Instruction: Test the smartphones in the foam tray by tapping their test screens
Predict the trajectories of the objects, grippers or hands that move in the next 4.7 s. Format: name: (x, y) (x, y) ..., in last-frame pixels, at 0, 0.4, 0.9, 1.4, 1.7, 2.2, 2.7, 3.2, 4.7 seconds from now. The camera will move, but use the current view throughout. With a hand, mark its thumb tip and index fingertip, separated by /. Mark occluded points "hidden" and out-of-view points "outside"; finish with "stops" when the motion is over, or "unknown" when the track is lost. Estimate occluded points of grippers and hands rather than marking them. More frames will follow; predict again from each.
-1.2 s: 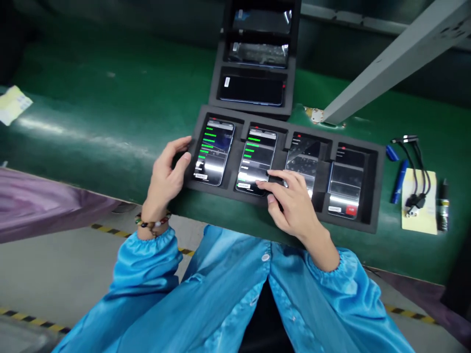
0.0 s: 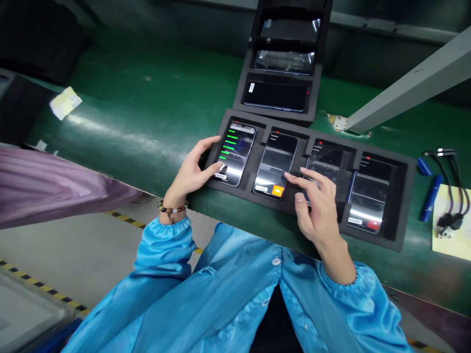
left hand: (224, 164)/(220, 138) (227, 144)/(227, 127) (227, 137)/(226, 125) (227, 137)/(227, 126) (225, 138)/(226, 125) (227, 138)/(227, 127) (223, 139)/(226, 126) (222, 140)/(226, 126) (235, 165)/(241, 161)
right hand: (298, 194)/(288, 178) (413, 206)/(414, 186) (411, 203)/(411, 185) (415, 200)/(411, 182) (415, 200)/(412, 183) (414, 198)/(410, 180) (421, 208)/(392, 199) (383, 210)/(368, 200) (395, 215)/(384, 196)

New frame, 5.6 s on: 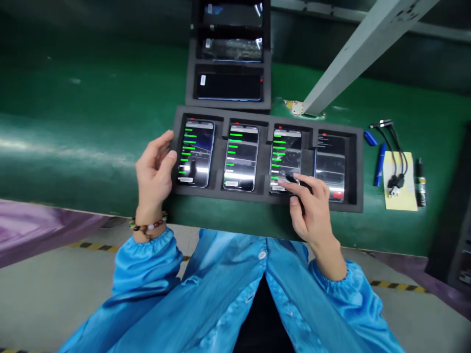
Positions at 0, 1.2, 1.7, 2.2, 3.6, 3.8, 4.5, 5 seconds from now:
left hand: (178, 152)/(171, 134) (186, 163)/(176, 139) (188, 167)/(173, 137) (183, 151)/(185, 141) (266, 178)/(276, 164) (272, 173)/(283, 159) (213, 155)/(220, 138) (167, 165)/(177, 156)
right hand: (292, 198)/(279, 182) (268, 183)/(258, 165) (312, 184)/(306, 164) unknown

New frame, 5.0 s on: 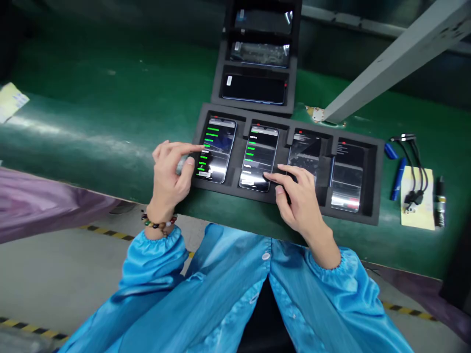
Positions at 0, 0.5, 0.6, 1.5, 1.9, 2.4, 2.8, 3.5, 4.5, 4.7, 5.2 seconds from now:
right hand: (280, 188)/(266, 177) (277, 186)/(264, 176) (277, 184)/(265, 173) (280, 179)/(270, 167) (277, 184)/(266, 178) (274, 185)/(261, 173) (281, 180)/(270, 171) (276, 183)/(264, 171) (269, 191)/(258, 185) (271, 189)/(259, 182) (268, 192)/(258, 189)

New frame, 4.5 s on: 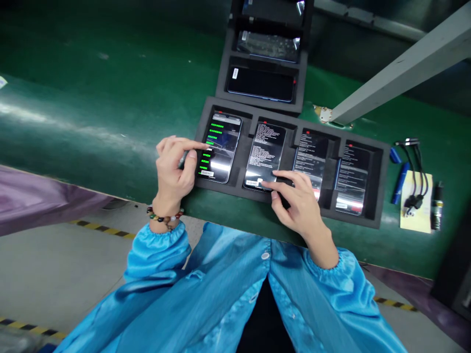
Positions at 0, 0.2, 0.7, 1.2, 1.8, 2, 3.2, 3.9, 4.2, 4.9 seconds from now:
black foam tray with four smartphones: (288, 162) (288, 162) (288, 162) (288, 162) (288, 162) (288, 162) (288, 162) (288, 162) (288, 162) (353, 217)
left hand: (196, 152)/(207, 150) (195, 152)/(206, 150) (195, 152)/(206, 150) (195, 152)/(207, 150) (196, 152)/(207, 149) (196, 151)/(207, 150) (193, 152)/(204, 152) (196, 167)/(210, 163) (178, 144)/(190, 134) (252, 132)/(281, 130)
right hand: (275, 193)/(264, 187) (277, 190)/(266, 184) (275, 195)/(264, 191) (280, 186)/(270, 170) (279, 186)/(270, 166) (279, 186)/(270, 167) (278, 184)/(271, 164) (299, 187)/(295, 164) (402, 196)/(406, 182) (456, 306)/(424, 279)

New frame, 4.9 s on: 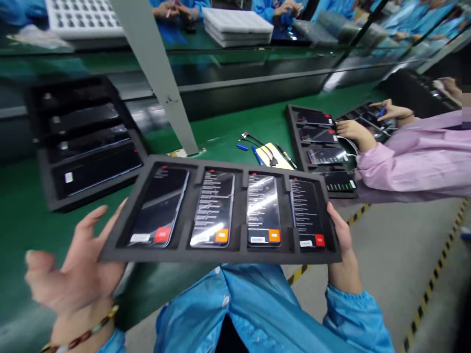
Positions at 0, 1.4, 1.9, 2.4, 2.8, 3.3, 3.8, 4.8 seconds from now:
black foam tray with four smartphones: (237, 209) (274, 142) stops
black foam tray with four smartphones: (87, 135) (87, 139) (143, 205) (131, 270) (146, 243) stops
left hand: (39, 247)/(109, 209) (63, 177)/(55, 173) (123, 280)/(132, 290) (49, 315)/outside (74, 282)/(40, 269) (117, 250)/(95, 231) (132, 240)/(127, 218) (111, 264)/(115, 233)
right hand: (324, 205)/(308, 204) (250, 223)/(237, 226) (205, 217)/(211, 204) (206, 218)/(207, 194) (205, 206)/(211, 186) (182, 234)/(181, 213) (162, 251)/(174, 226) (253, 181)/(264, 162)

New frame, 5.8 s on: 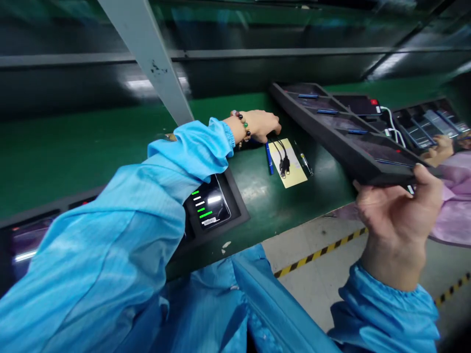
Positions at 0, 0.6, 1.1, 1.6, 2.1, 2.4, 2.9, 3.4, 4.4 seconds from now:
black foam tray with four smartphones: (342, 127) (352, 126) (354, 126) (352, 129) (328, 139) stops
bunch of short black cables: (282, 157) (284, 149) (290, 163) (296, 189) (277, 190) (259, 183) (93, 145) (92, 163) (82, 143)
blue marker pen: (269, 161) (269, 161) (269, 161) (269, 161) (269, 161) (269, 161) (269, 161) (269, 161) (243, 160)
blue pen cap: hidden hidden hidden (251, 141) (251, 141) (251, 141) (251, 141) (251, 141) (246, 116)
left hand: (265, 138)/(278, 135) (276, 133)/(282, 132) (287, 148)/(290, 143) (305, 171)/(311, 167) (273, 171)/(280, 168) (254, 155)/(255, 151) (87, 142)/(86, 156) (75, 184)/(67, 187) (244, 117)/(236, 116)
right hand: (419, 168)/(397, 160) (428, 164)/(408, 153) (422, 162)/(403, 151) (401, 168)/(385, 167) (331, 190)/(321, 194) (332, 204)/(323, 210) (257, 204)/(254, 201) (297, 195)/(304, 190) (244, 176)/(239, 171)

